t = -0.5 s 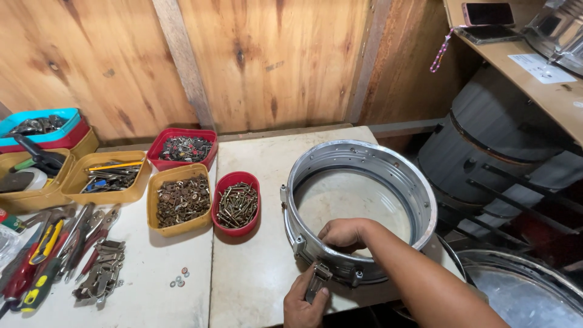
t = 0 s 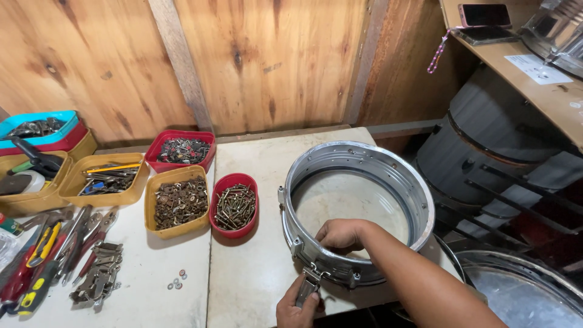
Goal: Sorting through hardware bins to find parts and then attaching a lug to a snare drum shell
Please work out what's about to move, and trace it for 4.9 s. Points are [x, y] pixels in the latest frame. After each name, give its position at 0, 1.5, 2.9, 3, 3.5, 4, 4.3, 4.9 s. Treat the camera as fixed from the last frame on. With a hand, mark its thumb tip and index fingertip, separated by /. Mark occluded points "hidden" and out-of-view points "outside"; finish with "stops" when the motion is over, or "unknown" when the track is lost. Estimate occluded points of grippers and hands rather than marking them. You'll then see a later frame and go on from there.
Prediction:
chrome snare strainer lug: [309, 285] [273, 279] [228, 294] [230, 292] [236, 282] [237, 273] [237, 273] hidden
small dark socket tool: hidden hidden [335, 189] [371, 186] [410, 202] [386, 218] [357, 249] [306, 199]
left hand: [314, 295]/[307, 273] [275, 289]/[276, 269] [234, 308]/[227, 283] [234, 303]/[229, 280] [239, 294]/[231, 271] [309, 238]/[292, 239] [284, 213]/[286, 216] [280, 206]/[284, 205]
right hand: [317, 253]/[313, 258] [325, 243]/[317, 245] [322, 195]/[320, 189] [358, 189]/[356, 186] [399, 202]/[397, 196] [377, 223]/[378, 215] [353, 253]/[346, 247] [313, 207]/[307, 208]

